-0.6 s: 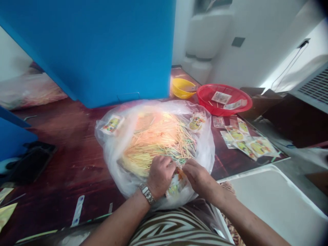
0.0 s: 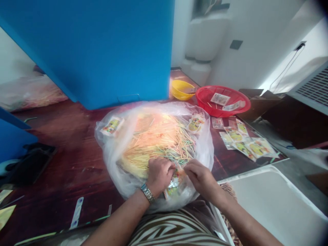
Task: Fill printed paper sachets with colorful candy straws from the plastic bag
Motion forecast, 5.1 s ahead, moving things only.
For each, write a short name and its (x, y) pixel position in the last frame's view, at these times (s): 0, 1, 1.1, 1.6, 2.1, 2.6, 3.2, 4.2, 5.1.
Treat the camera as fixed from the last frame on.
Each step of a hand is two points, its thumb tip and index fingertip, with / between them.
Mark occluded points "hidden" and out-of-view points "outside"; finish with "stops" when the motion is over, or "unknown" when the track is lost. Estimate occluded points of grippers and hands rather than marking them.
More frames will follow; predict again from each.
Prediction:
printed paper sachet: (176, 178) (171, 174) (170, 172) (169, 178) (168, 178) (166, 178) (167, 177) (167, 173) (166, 176)
left hand: (175, 168)/(174, 170) (169, 163)/(171, 170) (168, 163)/(171, 169) (168, 170)/(174, 169) (167, 168)/(172, 167) (166, 168)/(172, 167) (165, 166)/(171, 166) (157, 164)/(164, 159) (158, 164)/(163, 160)
right hand: (189, 168)/(186, 175) (191, 158)/(181, 156) (187, 164)/(176, 161) (185, 161)/(179, 164) (186, 166)/(174, 169) (178, 168)/(165, 166) (187, 172)/(172, 165) (181, 142)/(183, 147) (167, 159)/(162, 150)

